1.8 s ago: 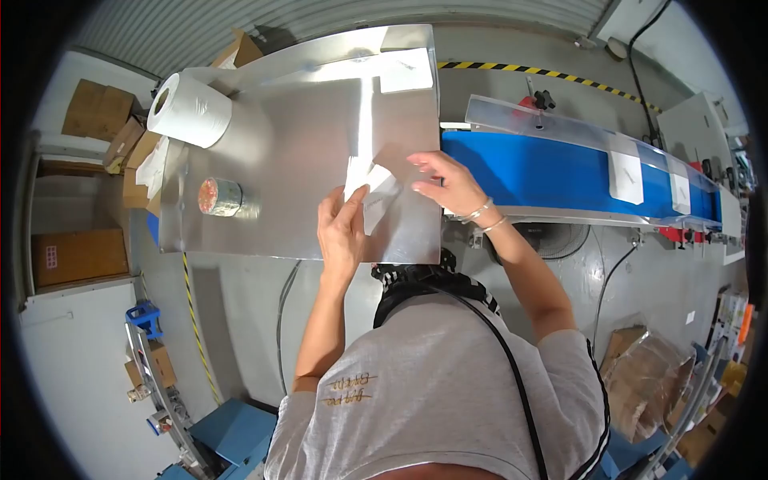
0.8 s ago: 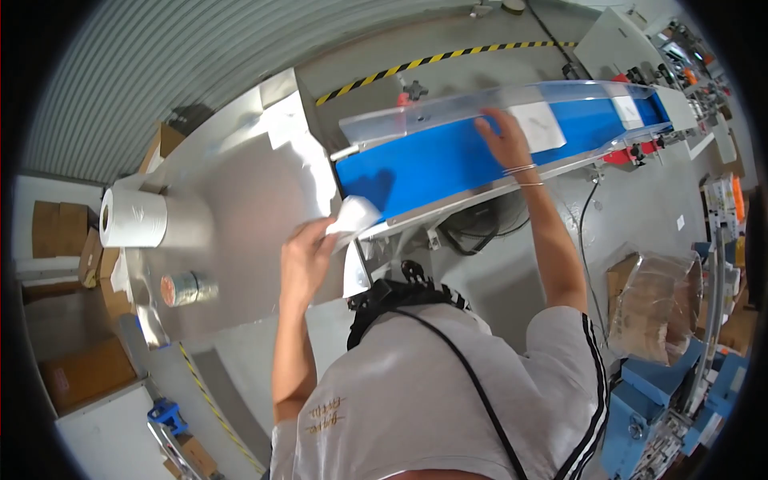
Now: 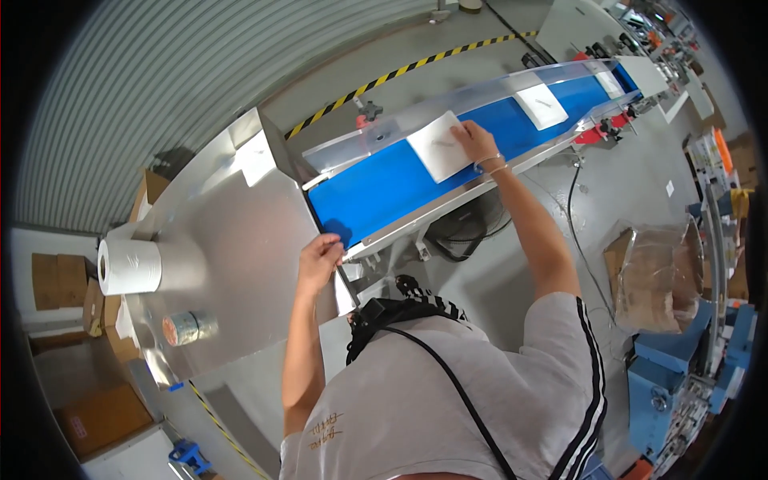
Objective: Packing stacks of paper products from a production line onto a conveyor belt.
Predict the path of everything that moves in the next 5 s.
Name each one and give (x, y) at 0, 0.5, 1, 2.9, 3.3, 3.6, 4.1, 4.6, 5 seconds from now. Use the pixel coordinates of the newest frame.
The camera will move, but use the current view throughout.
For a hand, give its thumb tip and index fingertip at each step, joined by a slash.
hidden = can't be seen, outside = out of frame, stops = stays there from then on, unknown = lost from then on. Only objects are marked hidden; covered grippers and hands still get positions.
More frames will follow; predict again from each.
small white napkin stack: (439, 146) (521, 111) (521, 111) hidden hidden hidden hidden hidden hidden
left hand: (341, 244)/(341, 239) (328, 255)/(332, 254) (350, 260)/(353, 255) (495, 447)/(503, 447) (491, 462)/(496, 459) (490, 455)/(494, 451) (499, 463)/(507, 458) (506, 468)/(505, 463) (506, 467)/(505, 462)
right hand: (452, 127)/(458, 129) (513, 189)/(530, 181) (418, 327)/(418, 327) (379, 431)/(381, 430) (435, 441)/(434, 439) (432, 445)/(431, 443) (447, 449)/(444, 448) (435, 459)/(438, 458) (443, 455)/(444, 454)

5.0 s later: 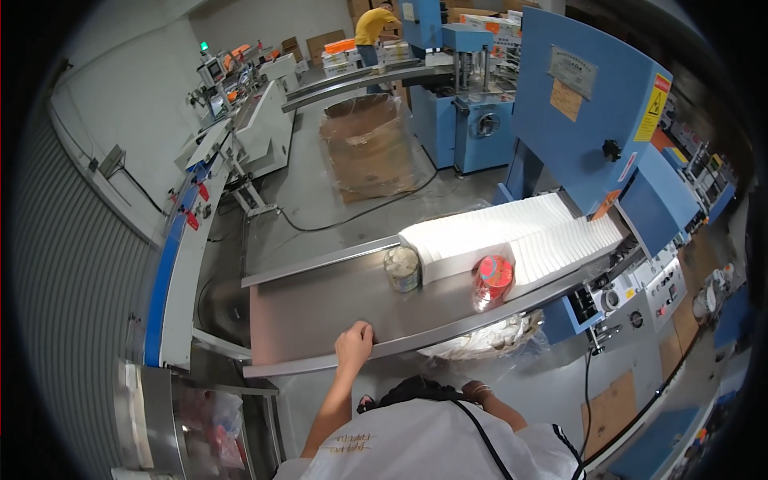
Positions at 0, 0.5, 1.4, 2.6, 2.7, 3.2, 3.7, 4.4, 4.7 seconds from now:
left hand: (369, 327)/(367, 328) (369, 327)/(368, 328) (368, 326)/(366, 329) (360, 328)/(359, 330) (362, 326)/(361, 329) (367, 326)/(367, 329) (383, 330)/(383, 332) (392, 332)/(389, 332) (379, 335)/(378, 335)
right hand: (462, 397)/(466, 396) (458, 395)/(464, 394) (458, 397)/(464, 396) (462, 400)/(462, 398) (459, 393)/(460, 391) (460, 401)/(461, 399) (449, 419)/(454, 412) (488, 330)/(487, 329) (456, 317)/(458, 311)

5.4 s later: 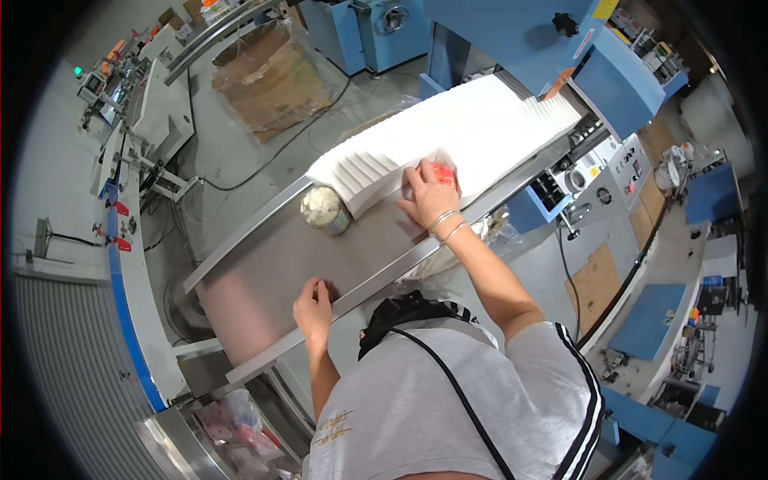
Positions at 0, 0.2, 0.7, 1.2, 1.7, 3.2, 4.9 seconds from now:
long row of white napkins: (402, 142) (402, 142) (402, 142) (402, 142) (409, 138) (409, 140) (304, 228)
metal can with cream top: (324, 210) (324, 210) (320, 208) (347, 266) (347, 266) (347, 266) (347, 255)
left hand: (321, 283)/(317, 280) (319, 286)/(318, 284) (336, 228)/(303, 202) (341, 210)/(330, 204) (347, 171)/(331, 172) (350, 175)/(334, 173) (247, 258)/(239, 249)
right hand: (403, 203)/(411, 174) (410, 201)/(409, 178) (335, 224)/(324, 204) (343, 205)/(331, 184) (461, 135)/(459, 129) (479, 92)/(483, 90) (336, 272)/(358, 242)

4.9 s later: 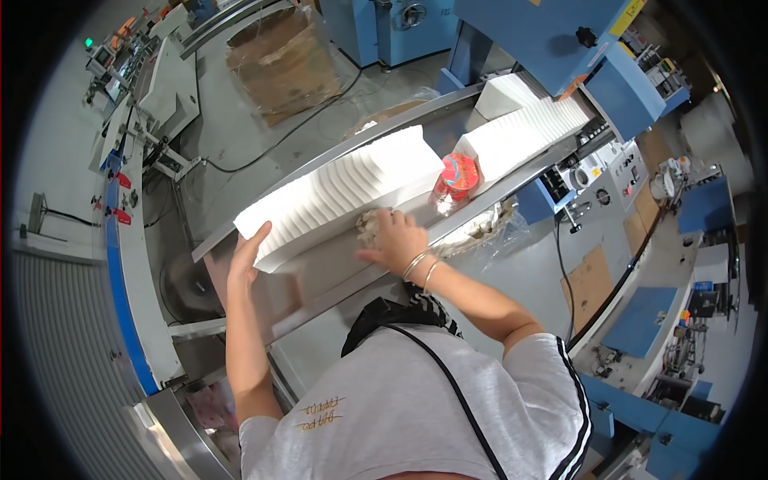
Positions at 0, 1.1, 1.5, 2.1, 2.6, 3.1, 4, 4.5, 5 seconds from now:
long row of white napkins: (340, 194) (340, 192) (319, 214) (307, 248) (304, 248) (209, 304) (198, 442) (199, 453) (206, 456)
metal can with cream top: (376, 227) (482, 112) (482, 112) (482, 112) (482, 112) hidden hidden hidden hidden
left hand: (269, 224)/(256, 219) (265, 230)/(252, 228) (258, 239)/(245, 235) (233, 281)/(232, 274) (252, 275)/(252, 267) (193, 355)/(187, 339) outside (163, 413)/(158, 434) (170, 412)/(162, 415)
right hand: (364, 242)/(387, 214) (417, 132)/(439, 144) (374, 172)/(401, 173) (390, 186)/(390, 190) (353, 233)/(354, 208) (257, 244)/(254, 210) (166, 423)/(165, 416) (163, 411)/(172, 407) (162, 401)/(157, 405)

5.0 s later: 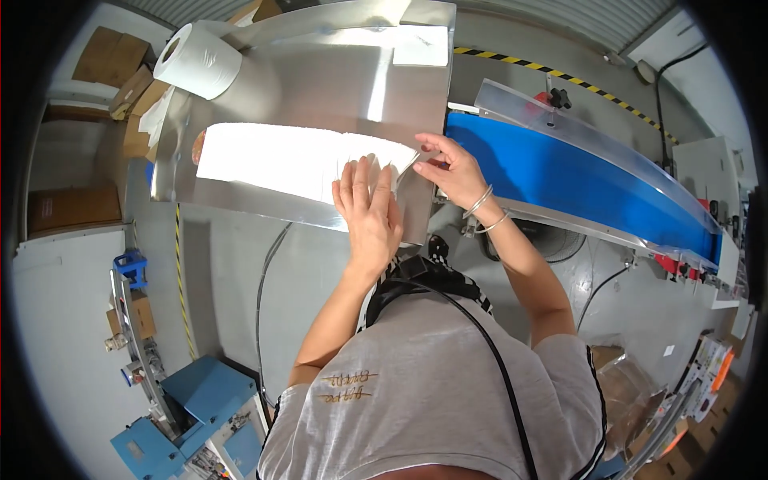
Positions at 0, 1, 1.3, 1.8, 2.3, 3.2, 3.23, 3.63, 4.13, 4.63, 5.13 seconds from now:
long row of white napkins: (300, 161) (278, 154) stops
small white napkin stack: (406, 162) (580, 180) (580, 180) (580, 180) (580, 180) hidden hidden hidden hidden hidden hidden
small white napkin stack: hidden (389, 164) (405, 164) (689, 233) (689, 233) (689, 233) (689, 233) (689, 233) (689, 233) hidden hidden
small white napkin stack: hidden hidden hidden (340, 160) (481, 152) (666, 195) stops
small white napkin stack: hidden hidden hidden hidden hidden (501, 153) (510, 156) (580, 176) stops
small white napkin stack: hidden hidden hidden hidden hidden hidden hidden (357, 166) (502, 160) (590, 182) (590, 182)
left hand: (386, 201)/(388, 170) (372, 195)/(377, 171) (374, 192)/(374, 171) (365, 192)/(368, 173) (355, 186)/(350, 167) (351, 189)/(346, 167) (351, 189)/(346, 168) (350, 191)/(356, 176) (342, 188)/(336, 166) (340, 195)/(342, 182) (338, 198)/(340, 185)
right hand: (417, 168)/(418, 139) (523, 153)/(542, 137) (418, 169)/(416, 148) (519, 154)/(537, 134) (509, 141)/(516, 148) (514, 138)/(522, 142) (528, 140)/(538, 143) (408, 169)/(401, 136) (513, 147)/(522, 149) (379, 179)/(371, 155) (385, 179)/(372, 157)

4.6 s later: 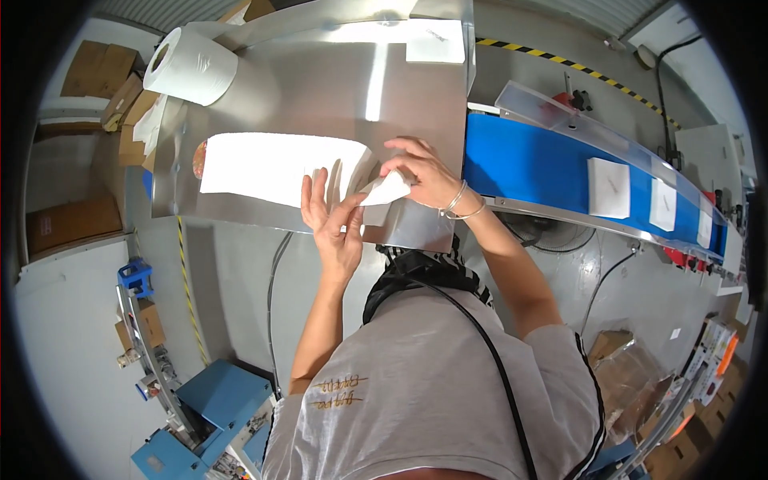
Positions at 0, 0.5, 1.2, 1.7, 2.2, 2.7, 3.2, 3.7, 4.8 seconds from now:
small white napkin stack: (385, 190) (385, 199) (393, 186) (392, 193) (506, 158) (611, 185) (611, 185) (611, 185) hidden
small white napkin stack: hidden hidden hidden hidden hidden (374, 175) (432, 172) (694, 243) (694, 243)
left hand: (359, 209)/(361, 196) (357, 213)/(358, 199) (358, 222)/(358, 202) (362, 219)/(360, 203) (347, 199)/(342, 179) (347, 201)/(348, 176) (340, 196)/(337, 180) (339, 197)/(338, 176) (329, 191)/(332, 173)
right hand: (397, 188)/(388, 164) (408, 192)/(394, 172) (416, 209)/(409, 201) (407, 203)/(409, 166) (524, 146)/(534, 148) (520, 172)/(536, 149) (447, 150)/(449, 139) (534, 143)/(565, 130) (392, 169)/(387, 134)

